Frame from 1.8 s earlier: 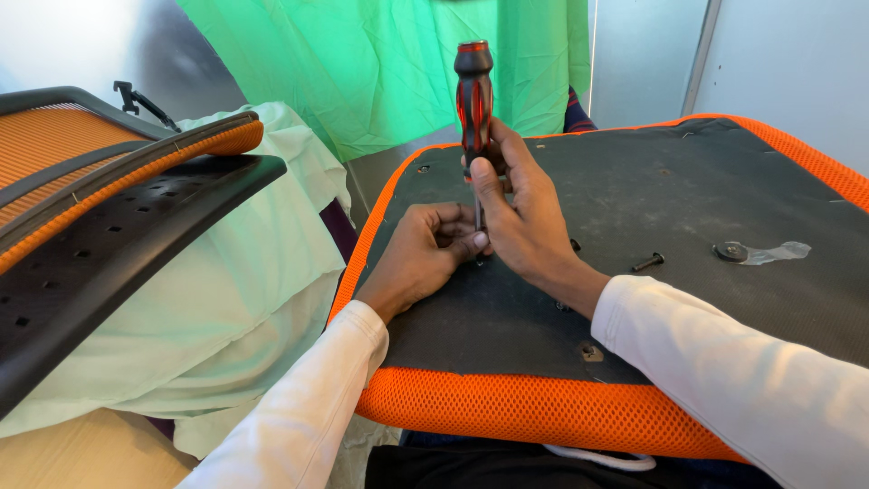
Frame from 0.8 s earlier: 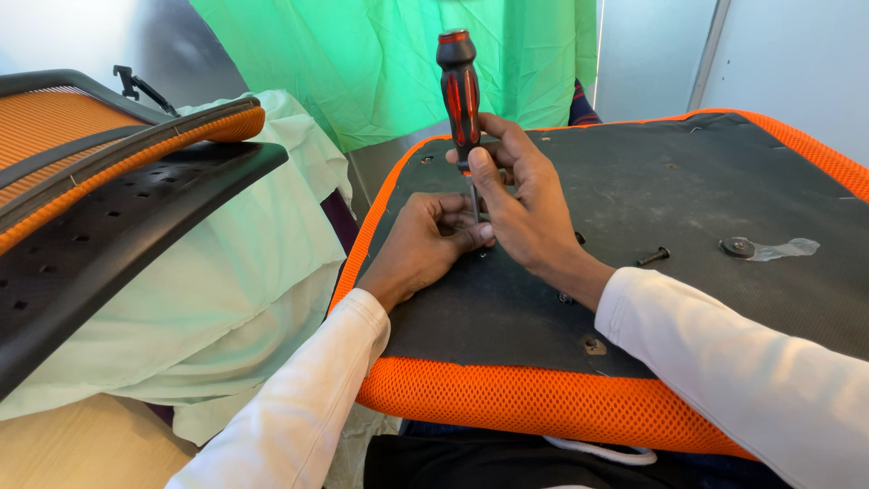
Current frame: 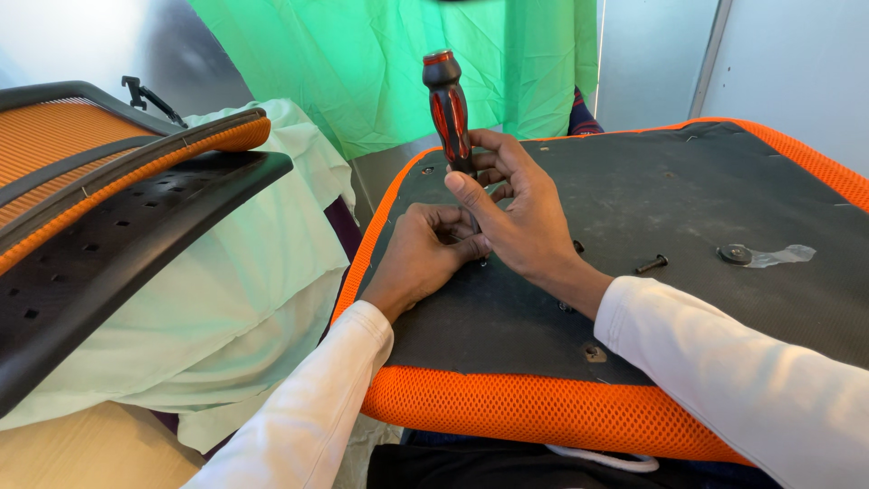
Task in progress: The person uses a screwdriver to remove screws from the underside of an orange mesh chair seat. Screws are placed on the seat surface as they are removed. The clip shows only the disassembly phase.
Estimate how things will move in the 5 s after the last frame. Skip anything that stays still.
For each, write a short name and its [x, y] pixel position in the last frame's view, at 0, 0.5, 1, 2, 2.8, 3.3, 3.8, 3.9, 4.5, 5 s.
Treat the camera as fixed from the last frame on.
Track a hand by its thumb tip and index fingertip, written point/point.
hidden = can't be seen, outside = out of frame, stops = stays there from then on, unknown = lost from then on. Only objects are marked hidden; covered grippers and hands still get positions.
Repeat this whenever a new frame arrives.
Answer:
red and black screwdriver: [455, 139] [460, 138] [463, 136] [483, 134] [474, 136] stops
right hand: [452, 180]/[462, 137] [449, 183]/[467, 137] [458, 181]/[473, 140] [470, 164]/[477, 127] [466, 168]/[479, 127] [466, 166]/[478, 132] [457, 175]/[475, 134] [461, 170]/[478, 126] [469, 166]/[473, 126] [474, 159]/[471, 121]

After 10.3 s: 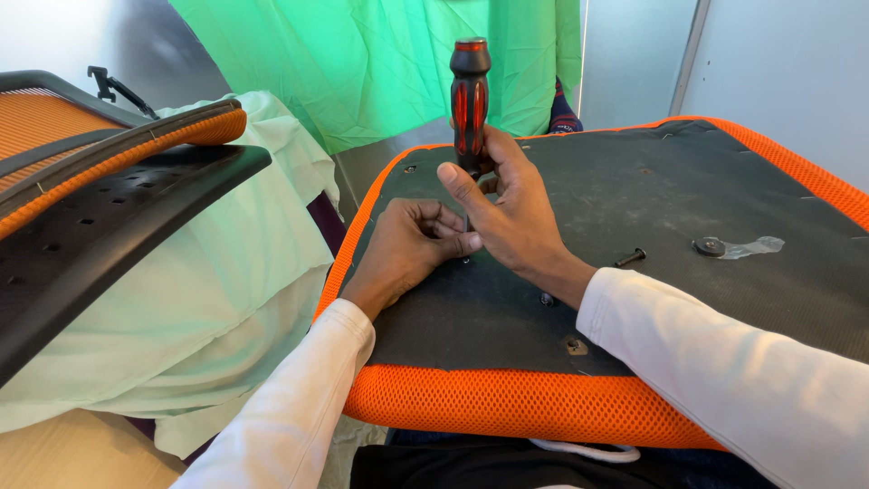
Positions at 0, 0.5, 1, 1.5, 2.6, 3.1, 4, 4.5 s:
left hand: [477, 244]/[467, 238] [476, 241]/[469, 234] [476, 236]/[466, 233] [475, 242]/[470, 235] [476, 243]/[482, 229] stops
right hand: [444, 171]/[457, 125] [448, 172]/[454, 127] [456, 168]/[460, 121] [455, 165]/[459, 118] [461, 156]/[462, 107] [461, 156]/[461, 110] [460, 158]/[462, 113] [465, 150]/[463, 107]

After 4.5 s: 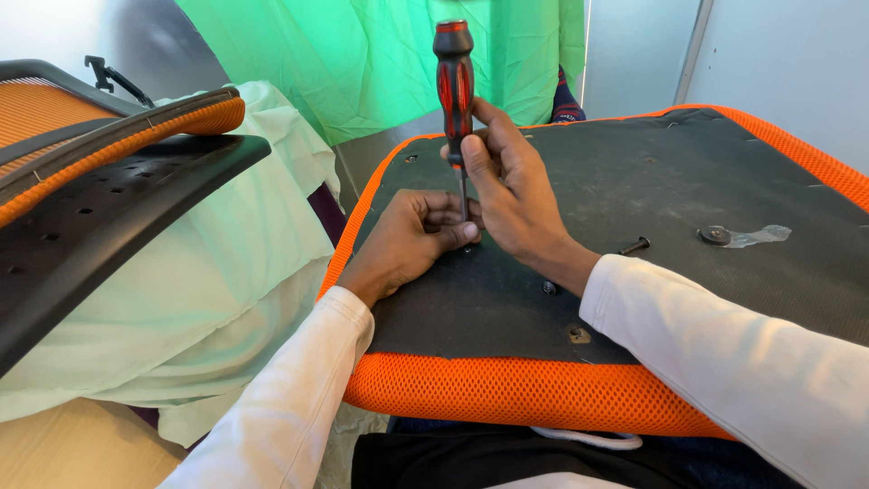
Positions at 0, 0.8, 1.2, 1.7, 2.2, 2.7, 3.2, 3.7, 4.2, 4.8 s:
red and black screwdriver: [458, 115] [467, 115] [461, 117] [462, 116] [459, 118] [464, 117] [461, 115] [462, 116] [468, 113] [491, 110]
left hand: [478, 233]/[484, 220] [478, 237]/[465, 227] [480, 236]/[478, 223] [482, 235]/[480, 223] [484, 239]/[482, 224] [491, 242]/[465, 232] [487, 219]/[464, 229] [484, 209]/[467, 227] [500, 237]/[490, 232] [470, 247]/[471, 229]
right hand: [465, 140]/[462, 96] [448, 150]/[451, 124] [455, 158]/[465, 107] [453, 157]/[463, 116] [447, 160]/[458, 123] [452, 151]/[455, 124] [450, 156]/[455, 126] [450, 153]/[457, 126] [460, 146]/[464, 119] [470, 137]/[493, 117]

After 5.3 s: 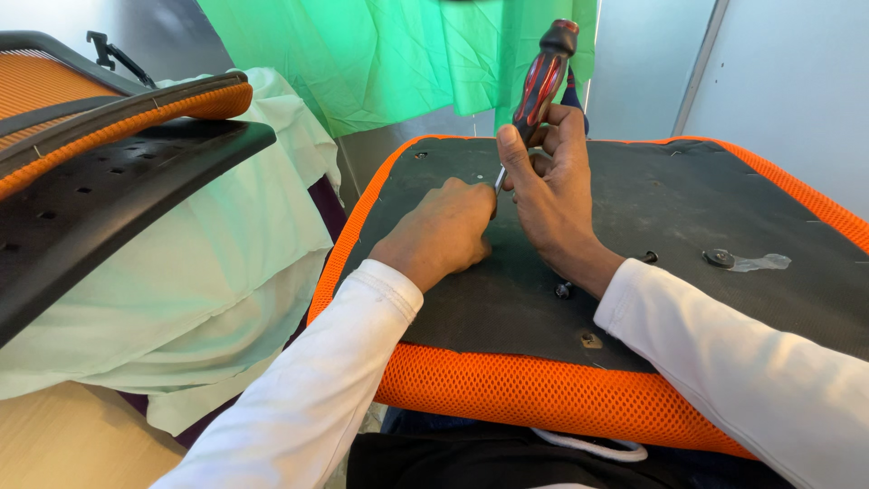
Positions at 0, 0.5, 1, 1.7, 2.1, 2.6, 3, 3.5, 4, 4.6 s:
red and black screwdriver: [531, 110] [526, 111] [524, 104] [502, 111] [502, 111] [503, 113] [500, 115] stops
left hand: [478, 248]/[485, 215] [487, 250]/[491, 218] [492, 249]/[488, 225] [492, 245]/[483, 233] [490, 241]/[483, 231] [485, 250]/[478, 238] [487, 250]/[478, 242] [487, 245]/[480, 234] [489, 248]/[479, 239] [490, 252]/[480, 243]
right hand: [504, 130]/[526, 117] [499, 133]/[523, 119] [504, 133]/[519, 105] [481, 145]/[503, 114] [480, 150]/[502, 112] [480, 149]/[505, 112] [474, 157]/[504, 117] [478, 155]/[500, 116] [466, 159]/[498, 110] [459, 169]/[505, 123]

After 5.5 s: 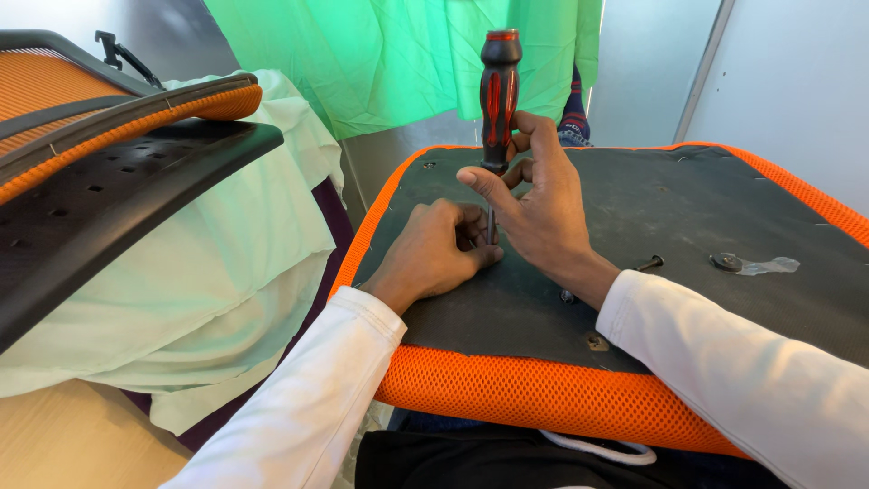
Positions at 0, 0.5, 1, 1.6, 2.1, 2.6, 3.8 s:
left hand: [496, 255]/[483, 250] [493, 262]/[475, 266] [490, 252]/[477, 248] [490, 251]/[477, 246] [489, 241]/[487, 229] [499, 231]/[496, 210] [500, 231]/[502, 213]
right hand: [462, 177]/[506, 123] [467, 173]/[513, 123] [466, 175]/[509, 117] [461, 176]/[495, 116] [487, 151]/[487, 111] [502, 142]/[495, 102] [491, 151]/[494, 95]

